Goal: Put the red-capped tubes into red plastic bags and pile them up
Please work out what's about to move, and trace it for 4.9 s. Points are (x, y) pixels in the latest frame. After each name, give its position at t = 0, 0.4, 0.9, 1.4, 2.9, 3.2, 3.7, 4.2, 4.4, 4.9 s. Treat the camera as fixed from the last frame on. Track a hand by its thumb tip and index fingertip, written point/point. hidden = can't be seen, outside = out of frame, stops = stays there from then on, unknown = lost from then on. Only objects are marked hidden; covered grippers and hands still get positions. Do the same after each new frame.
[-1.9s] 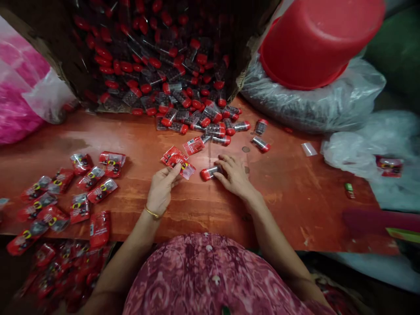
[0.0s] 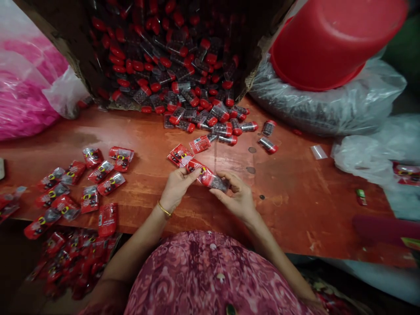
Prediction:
red-capped clear tube: (215, 182) (211, 173) (205, 169) hidden hidden hidden hidden hidden hidden hidden
red printed plastic bag: (199, 171) (197, 164) (200, 166) (175, 161) (118, 167) stops
red-capped clear tube: (268, 144) (268, 144) (268, 144) (268, 144) (268, 144) (268, 144) (218, 177) (217, 187) (211, 188) (210, 184)
red printed plastic bag: hidden hidden hidden hidden (192, 161) (187, 168) (191, 164) (199, 165) (201, 169) (194, 163)
left hand: (204, 171)/(202, 172) (207, 169)/(205, 169) (213, 171)/(210, 172) (181, 161)/(184, 164) (193, 165)/(193, 163) (190, 168)/(187, 170) (189, 162)/(188, 166) (197, 163)/(195, 169) (201, 167)/(199, 172) (207, 170)/(202, 170)
right hand: (211, 188)/(214, 174) (209, 179)/(213, 168) (212, 173)/(211, 171) (216, 159)/(215, 158) (199, 162)/(199, 176) (193, 173)/(192, 173) (212, 184)/(223, 171) (226, 188)/(217, 185) (220, 188)/(211, 189) (217, 183)/(209, 183)

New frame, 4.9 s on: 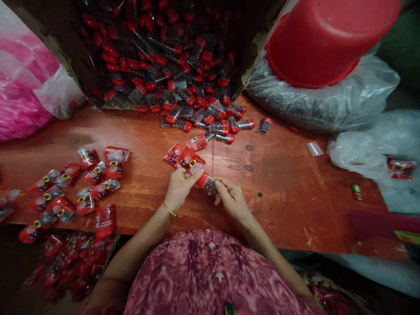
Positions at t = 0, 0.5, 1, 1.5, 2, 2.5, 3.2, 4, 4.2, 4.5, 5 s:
red-capped clear tube: (207, 183) (220, 175) (217, 173) (215, 172) (221, 185) (217, 186) (215, 185) (212, 178) (211, 177) (207, 175) (207, 176)
red printed plastic bag: (192, 162) (191, 164) (204, 172) (191, 169) (193, 169) (194, 173) (197, 171) (195, 166) stops
left hand: (204, 169)/(200, 169) (202, 169)/(201, 173) (208, 179)/(206, 183) (187, 168)/(187, 171) (189, 168)/(189, 172) (192, 169)/(193, 173) (197, 173)/(197, 171) (200, 173)/(203, 175) (205, 172)/(205, 175) (203, 170)/(207, 175) (207, 169)/(207, 175)
right hand: (215, 182)/(207, 182) (224, 176)/(218, 176) (211, 179)/(207, 183) (215, 176)/(219, 172) (223, 185)/(223, 183) (217, 186)/(218, 184) (216, 185)/(216, 183) (213, 181)/(215, 178) (212, 179)/(213, 178) (207, 180)/(207, 179) (207, 182)/(205, 178)

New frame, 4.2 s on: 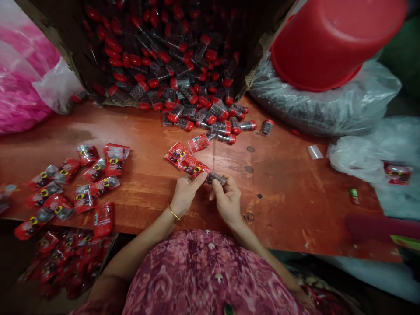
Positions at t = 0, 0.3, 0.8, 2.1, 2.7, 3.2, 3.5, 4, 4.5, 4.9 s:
red printed plastic bag: (195, 167) (195, 161) (196, 164) (195, 167) (148, 165) (131, 167) stops
red-capped clear tube: (226, 138) (226, 138) (226, 138) (226, 138) (226, 138) (223, 162) (229, 160) stops
red printed plastic bag: (199, 143) (199, 143) (199, 143) (199, 143) (199, 143) (199, 143) (189, 140) (208, 156) (210, 172) (207, 178)
left hand: (207, 173)/(206, 175) (205, 170)/(208, 175) (209, 169)/(209, 175) (207, 168)/(210, 172) (146, 157)/(159, 157) (166, 155)/(167, 154) (188, 160)/(185, 150) (193, 153)/(201, 167) (210, 170)/(208, 175) (209, 178)/(208, 178)
right hand: (214, 180)/(214, 178) (209, 181)/(208, 179) (208, 183)/(207, 178) (209, 182)/(205, 176) (207, 153)/(208, 154) (232, 158)/(221, 153) (194, 137)/(201, 132) (211, 157)/(205, 158) (217, 174)/(211, 173) (212, 177)/(209, 185)

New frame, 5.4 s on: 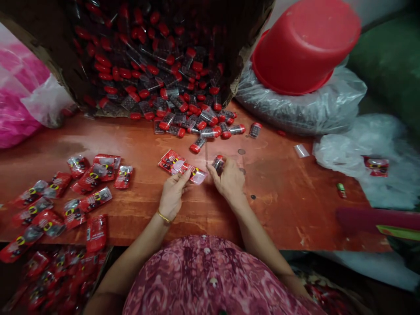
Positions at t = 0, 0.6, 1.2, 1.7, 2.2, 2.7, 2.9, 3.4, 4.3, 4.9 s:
red-capped clear tube: (218, 164) (225, 193) (215, 195) (205, 185) (197, 182) (197, 179) hidden hidden hidden hidden
red printed plastic bag: (194, 174) (197, 178) (200, 182) (194, 174) (190, 170) (193, 173) (186, 174) (110, 176) (114, 175) (114, 175)
red-capped clear tube: (198, 144) (198, 144) (198, 144) (198, 144) (198, 144) (198, 144) (198, 144) (198, 152) (210, 163) (220, 172)
red printed plastic bag: hidden hidden hidden hidden hidden hidden hidden (173, 163) (175, 161) (186, 160)
left hand: (193, 171)/(191, 173) (197, 176)/(197, 178) (201, 178)/(201, 177) (207, 182)/(200, 179) (200, 175)/(200, 175) (203, 178)/(205, 183) (196, 179)/(199, 181) (106, 170)/(125, 168) (175, 160)/(174, 157) (186, 168)/(185, 161)
right hand: (209, 165)/(218, 163) (232, 191)/(221, 191) (222, 191)/(214, 195) (214, 186)/(208, 187) (204, 185)/(199, 183) (201, 186)/(206, 183) (195, 184)/(201, 184) (196, 157)/(197, 149) (202, 176)/(201, 172) (193, 165)/(192, 169)

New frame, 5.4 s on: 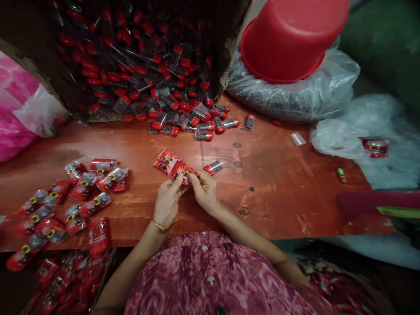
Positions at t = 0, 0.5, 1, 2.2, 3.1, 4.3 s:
red-capped clear tube: (213, 167) (213, 167) (215, 174) (215, 188) (201, 178) hidden
red printed plastic bag: (184, 171) (188, 168) (185, 167) (195, 179) (188, 165) (131, 167)
left hand: (185, 174)/(185, 175) (186, 170)/(187, 171) (182, 165)/(183, 169) (196, 173)/(198, 175) (197, 174)/(194, 169) (139, 163)/(146, 167)
right hand: (191, 175)/(189, 183) (194, 172)/(192, 180) (215, 174)/(218, 168) (212, 191)/(213, 187) (205, 182)/(203, 181) (183, 148)/(188, 141)

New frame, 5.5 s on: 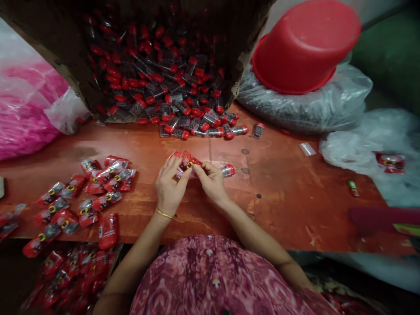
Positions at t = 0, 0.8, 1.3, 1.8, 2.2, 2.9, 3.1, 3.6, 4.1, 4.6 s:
red-capped clear tube: (226, 171) (226, 173) (232, 180) (229, 189) (223, 182) (207, 176) (210, 175) hidden hidden hidden
red printed plastic bag: (188, 162) (197, 170) (201, 172) (209, 179) (206, 172) (196, 166) (200, 170) (147, 170) (145, 183) (145, 183)
red-capped clear tube: (216, 132) (216, 132) (216, 132) (216, 132) (216, 132) (216, 132) (216, 132) (215, 131) (227, 164) (228, 163)
left hand: (190, 170)/(187, 162) (199, 169)/(196, 170) (202, 170)/(199, 173) (212, 176)/(209, 179) (219, 178)/(212, 177) (210, 171)/(210, 172) (214, 175)/(213, 178) (159, 166)/(162, 171) (183, 165)/(180, 162) (181, 165)/(183, 162)
right hand: (195, 165)/(193, 171) (225, 185)/(225, 176) (233, 183)/(232, 180) (228, 190)/(227, 187) (222, 184)/(222, 181) (211, 183)/(211, 179) (213, 182)/(214, 182) (202, 146)/(206, 141) (238, 168)/(228, 166) (208, 173)/(204, 171)

